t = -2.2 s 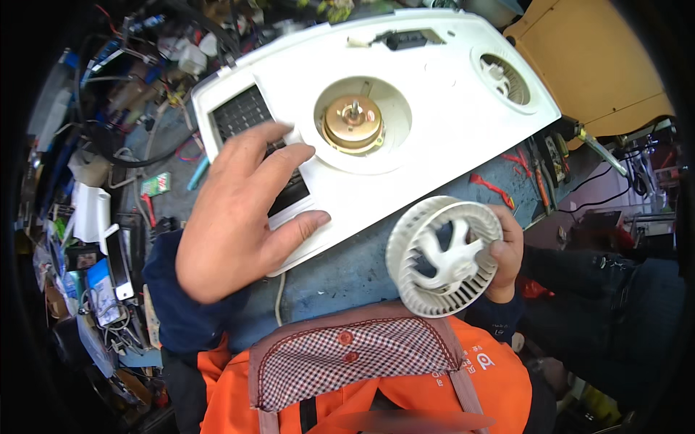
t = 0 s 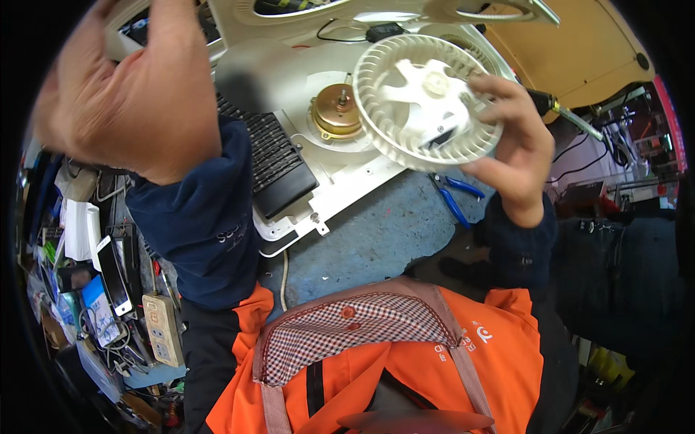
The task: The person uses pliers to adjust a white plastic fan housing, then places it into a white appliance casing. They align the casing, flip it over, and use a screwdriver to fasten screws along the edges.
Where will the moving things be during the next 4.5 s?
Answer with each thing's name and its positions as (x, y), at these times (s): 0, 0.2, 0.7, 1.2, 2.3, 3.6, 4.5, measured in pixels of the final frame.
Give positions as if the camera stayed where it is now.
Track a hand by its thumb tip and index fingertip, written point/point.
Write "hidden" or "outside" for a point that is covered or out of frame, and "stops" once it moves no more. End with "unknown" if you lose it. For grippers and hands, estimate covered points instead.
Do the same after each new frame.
white plastic fan wheel: (427, 102) (366, 91) (350, 103) (344, 92) (342, 102) (347, 109) (351, 127)
white appliance cover panel: (326, 13) (333, 12) (342, 12) (333, 15) (326, 18) (358, 15) (336, 81)
right hand: (466, 168)/(483, 125) (405, 133)/(413, 98) (388, 106)/(400, 80) (368, 87)/(357, 66) (365, 91)/(347, 76) (358, 103)/(347, 83) (356, 96)/(351, 89)

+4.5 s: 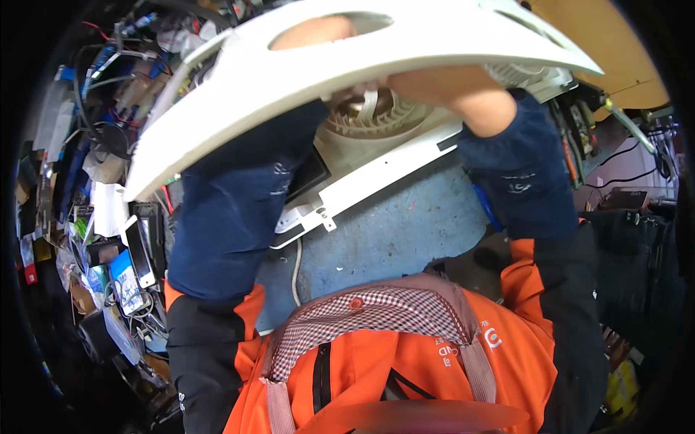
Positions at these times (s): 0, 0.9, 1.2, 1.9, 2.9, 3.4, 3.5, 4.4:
white plastic fan wheel: (369, 109) (372, 81) (343, 88) (357, 93) (357, 93) (357, 93) (357, 93) (364, 105)
white appliance cover panel: (347, 60) outside (269, 13) (248, 22) outside outside outside (375, 50)
left hand: (355, 96)/(345, 83) (137, 76)/(181, 53) (107, 77)/(128, 56) (94, 103)/(110, 77) (152, 160)/(130, 150) (155, 165)/(128, 132) (151, 166)/(124, 129) (320, 124)/(310, 87)
right hand: (370, 75)/(365, 68) (535, 155)/(538, 145) (392, 83)/(355, 59) (518, 101)/(518, 98) (313, 287)/(280, 277) (275, 290)/(271, 278) (294, 303)/(289, 297) (363, 67)/(361, 55)

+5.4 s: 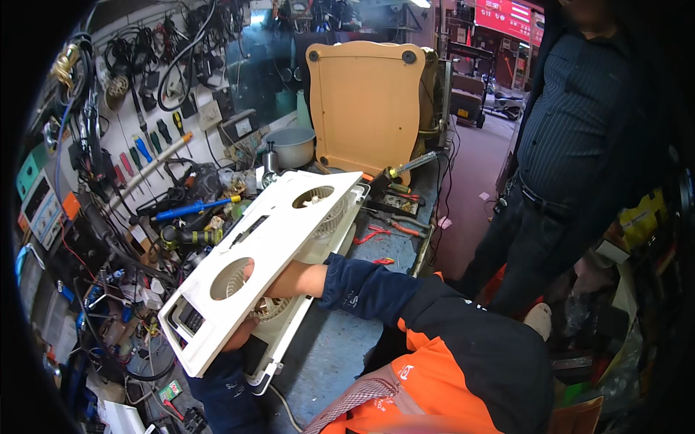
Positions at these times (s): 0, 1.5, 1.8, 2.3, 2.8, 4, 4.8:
left hand: (255, 323)/(244, 294) (262, 312)/(237, 275) (258, 314)/(237, 275) (259, 316)/(243, 279) (257, 315)/(246, 281) (260, 313)/(251, 282) (254, 315)/(243, 288)
right hand: (249, 283)/(250, 278) (256, 273)/(248, 270) (258, 270)/(253, 268) (258, 273)/(252, 269) (259, 274)/(254, 267) (256, 277)/(257, 269) (259, 272)/(256, 269)

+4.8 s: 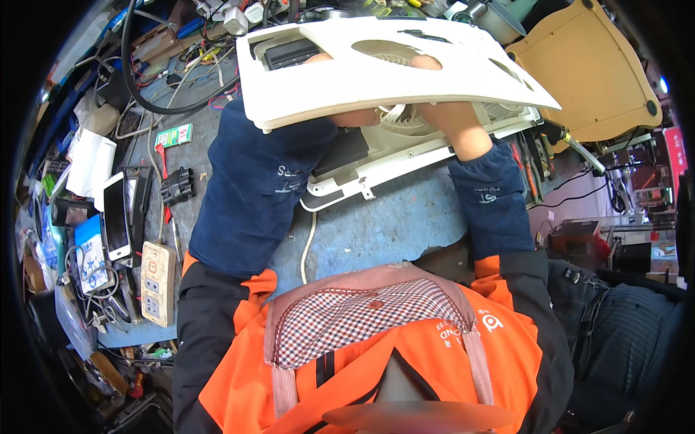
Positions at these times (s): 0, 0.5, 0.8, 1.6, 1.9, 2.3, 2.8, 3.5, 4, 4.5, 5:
white plastic fan wheel: (402, 113) (408, 117) (409, 118) (392, 64) (390, 67) (401, 71) (406, 89) stops
white appliance cover panel: (396, 76) (396, 76) (396, 76) (396, 76) (396, 76) (396, 76) (408, 104) (410, 103) (404, 94) (407, 92) (403, 104)
left hand: (361, 112)/(379, 77) (382, 117)/(399, 82) (384, 118)/(398, 82) (372, 118)/(387, 81) (362, 125)/(376, 86) (369, 120)/(386, 75) (237, 161)/(248, 132) (277, 128)/(272, 151) (278, 115)/(275, 136) (277, 107)/(273, 128) (275, 111)/(270, 134)
right hand: (407, 78)/(408, 73) (417, 84)/(414, 80) (424, 84)/(406, 62) (418, 86)/(414, 78) (400, 84)/(396, 75) (403, 101)/(399, 94) (510, 136)/(491, 133) (500, 121)/(498, 135) (509, 121)/(508, 136) stops

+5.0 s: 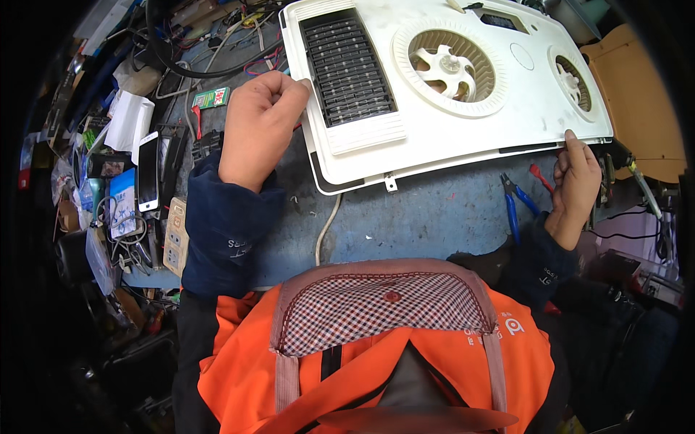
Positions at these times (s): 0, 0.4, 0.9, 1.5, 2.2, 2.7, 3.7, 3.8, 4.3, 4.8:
white appliance cover panel: (456, 87) (452, 83) (456, 88) (447, 94) (438, 90) (427, 93) stops
white connector lead: (459, 8) (459, 8) (459, 8) (459, 8) (459, 8) (459, 8) outside outside (466, 37) (466, 37)
black connector lead: (479, 9) (479, 9) (479, 9) (479, 9) (479, 9) (479, 9) (479, 9) (479, 9) (440, 11) outside
left hand: (306, 80)/(301, 104) (304, 82)/(298, 102) (281, 66)/(291, 67) (238, 81)/(250, 84) (239, 48)/(256, 55) (254, 41)/(255, 53) (346, 87)/(356, 51) stops
right hand: (568, 130)/(566, 148) (564, 125)/(564, 146) (601, 128)/(596, 138) (606, 151)/(596, 148) (600, 119)/(593, 122) (531, 58)/(540, 41) outside outside (454, 13)/(444, 4) outside

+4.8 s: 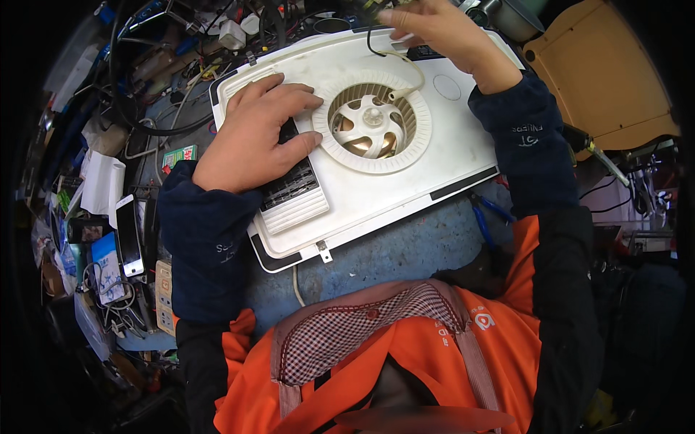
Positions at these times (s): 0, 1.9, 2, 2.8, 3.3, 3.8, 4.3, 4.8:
white appliance cover panel: (386, 135) (416, 123) (416, 123) (391, 99) (397, 108) (402, 113) (408, 130) (395, 123)
white appliance casing with black grille: (391, 206) (391, 206) (391, 206) (394, 144) (400, 152) (406, 158) (411, 183) (398, 186)
blue-handled cutting pliers: (484, 214) (486, 206) (511, 191) (531, 190) stops
black connector lead: (370, 38) (390, 72) stops
left hand: (307, 136)/(313, 102) (217, 190)/(221, 172) (216, 206)/(220, 204) (204, 262)/(200, 251) (271, 147)/(266, 130) (269, 151)/(253, 131) (259, 160)/(267, 140) (251, 150)/(261, 126)
right hand: (384, 21)/(381, 8) (476, 211)/(481, 195) (503, 191)/(508, 179) (532, 114)/(529, 109) (530, 115)/(529, 115) (534, 124)/(533, 125) (570, 131)/(571, 127) (533, 84)/(532, 90)

